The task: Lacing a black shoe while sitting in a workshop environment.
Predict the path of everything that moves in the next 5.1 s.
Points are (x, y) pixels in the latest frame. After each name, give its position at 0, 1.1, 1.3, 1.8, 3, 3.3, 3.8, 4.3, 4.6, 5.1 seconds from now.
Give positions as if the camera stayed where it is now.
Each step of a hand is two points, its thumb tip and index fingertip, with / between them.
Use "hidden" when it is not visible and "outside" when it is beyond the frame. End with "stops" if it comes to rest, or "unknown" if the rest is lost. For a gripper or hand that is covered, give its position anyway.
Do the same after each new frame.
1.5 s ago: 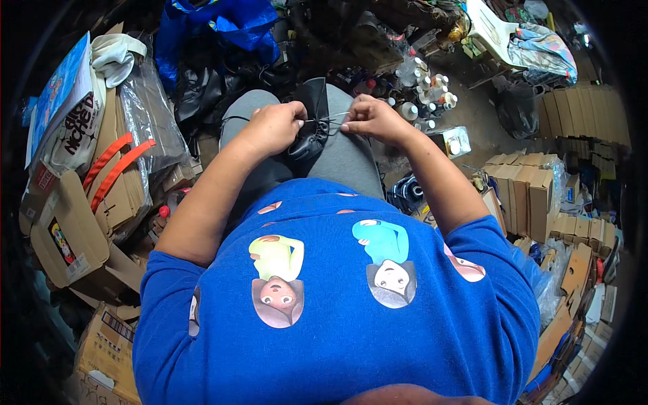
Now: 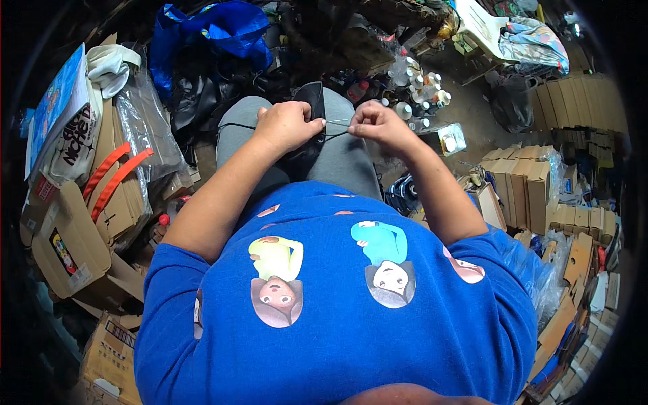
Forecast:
black shoelace: (332, 124) (311, 127) (310, 138) (306, 130) (321, 122) (323, 123) (322, 126) (316, 132) (314, 134) (313, 124)
left hand: (322, 125)/(301, 128) (253, 103)/(255, 110) (283, 145)/(279, 147) (67, 172)/(60, 156) (308, 122)/(310, 92) (308, 125)/(309, 105) (311, 126)/(311, 116) (305, 131)/(317, 120) (303, 133)/(320, 122) (303, 124)/(313, 109)
right hand: (349, 130)/(353, 129) (337, 67)/(330, 73) (316, 117)/(313, 114) (479, 154)/(479, 143) (336, 114)/(331, 107) (335, 120)/(329, 116) (335, 126)/(330, 120) (334, 137)/(327, 131) (336, 135)/(326, 133) (326, 126)/(320, 125)

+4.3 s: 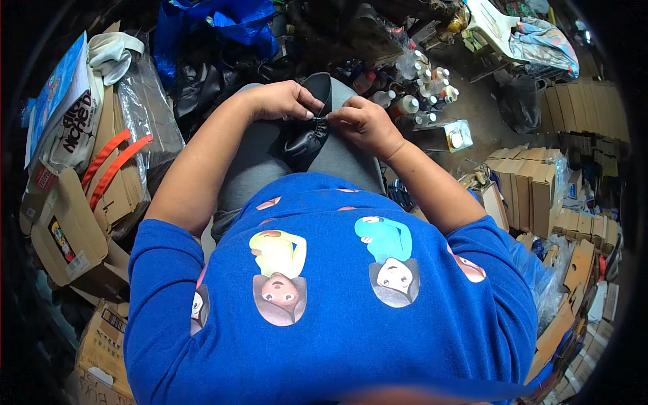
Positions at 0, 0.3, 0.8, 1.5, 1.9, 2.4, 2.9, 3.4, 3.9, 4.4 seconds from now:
black leather shoe: (309, 125) (309, 127) (307, 129) (309, 126) (310, 121) (310, 121) (310, 121) (310, 121) (322, 126) (321, 131)
black shoelace: (320, 120) (318, 123) (317, 113) (320, 115) (319, 119) (312, 116) (318, 115) (330, 131) (330, 131) (339, 139)
left hand: (309, 120)/(322, 109) (307, 122)/(325, 111) (307, 113)/(318, 98) (310, 112)/(314, 102) (271, 136)/(271, 118) (235, 56)/(235, 85) (232, 64)/(227, 92) (294, 146)/(285, 117) (311, 162)/(314, 138) (336, 117)/(336, 93)
right hand: (339, 127)/(332, 120) (340, 125)/(330, 122) (331, 115)/(325, 114) (334, 112)/(329, 113) (341, 117)/(342, 111) (382, 79)/(374, 101) (415, 101)/(415, 126) (378, 102)/(374, 67) (334, 110)/(351, 100) (341, 139)/(356, 141)

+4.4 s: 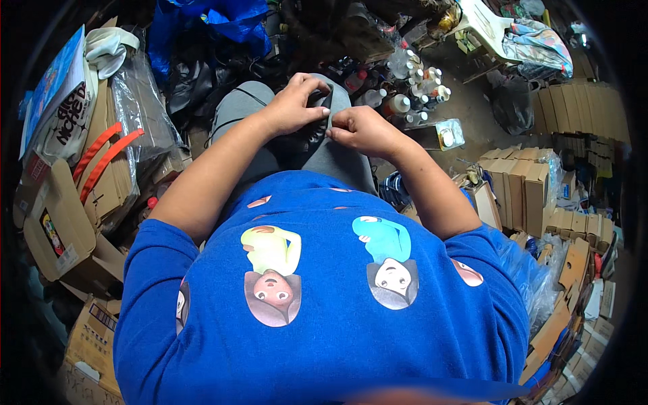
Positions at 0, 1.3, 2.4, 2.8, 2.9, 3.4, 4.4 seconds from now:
black shoelace: (326, 132) (315, 124) (313, 118) stops
left hand: (324, 112)/(325, 88) (311, 110)/(323, 105) (275, 97)/(297, 85) (278, 117)/(282, 111) (282, 116)/(286, 109) (288, 118)/(298, 110) (292, 119)/(303, 112)
right hand: (328, 133)/(344, 136) (335, 126)/(331, 120) (341, 126)/(326, 117) (338, 136)/(322, 120) (341, 135)/(325, 118) (349, 118)/(325, 113) (338, 126)/(323, 114)

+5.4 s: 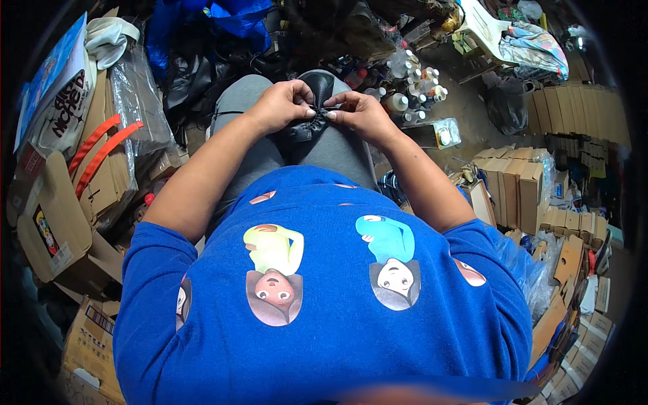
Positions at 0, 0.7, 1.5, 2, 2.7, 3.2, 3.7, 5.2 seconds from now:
left hand: (311, 115)/(313, 105) (299, 113)/(297, 107) (298, 111)/(303, 106) (278, 121)/(284, 118) (214, 105)/(218, 102) (283, 124)/(275, 128) unknown
right hand: (329, 117)/(326, 108) (339, 119)/(342, 115) (338, 114)/(338, 111) (344, 120)/(341, 119) (385, 119)/(383, 115) (337, 113)/(333, 114) (473, 159)/(477, 151) (344, 104)/(339, 99)

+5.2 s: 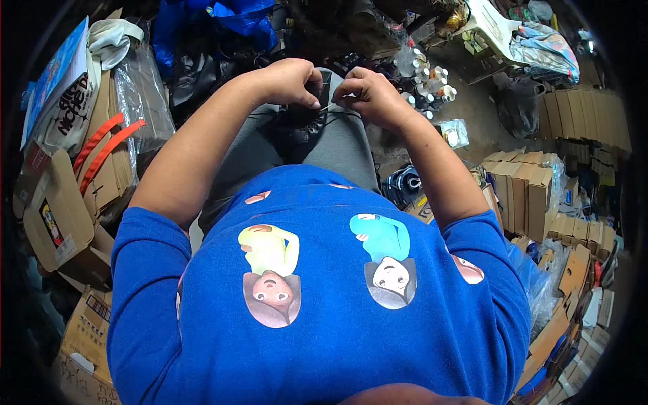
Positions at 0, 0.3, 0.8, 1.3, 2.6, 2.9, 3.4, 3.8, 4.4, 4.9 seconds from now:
left hand: (312, 107)/(313, 91) (314, 110)/(315, 98) (307, 113)/(324, 107) (303, 105)/(316, 95) (223, 51)/(224, 70) (292, 139)/(290, 113) (297, 152)/(295, 127) (329, 107)/(329, 82) (318, 98)/(324, 81) (309, 102)/(324, 94)
right hand: (344, 103)/(338, 97) (339, 110)/(333, 103) (342, 125)/(329, 118) (335, 114)/(335, 114) (394, 100)/(387, 117) (358, 99)/(360, 69) (317, 102)/(333, 85) (332, 121)/(333, 120) (345, 116)/(338, 109) (342, 112)/(336, 108)

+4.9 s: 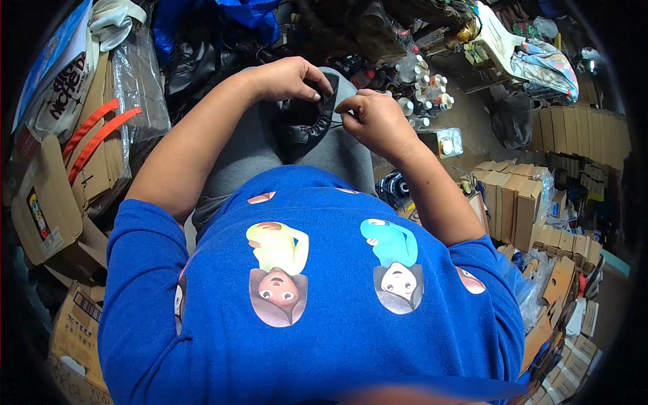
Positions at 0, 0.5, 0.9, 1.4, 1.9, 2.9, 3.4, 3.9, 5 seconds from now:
left hand: (315, 101)/(330, 95) (307, 103)/(332, 99) (309, 100)/(332, 97) (307, 102)/(332, 97) (299, 103)/(328, 98) (303, 100)/(328, 98) (316, 98)/(330, 96) (314, 109)/(332, 97) (280, 87)/(299, 69)

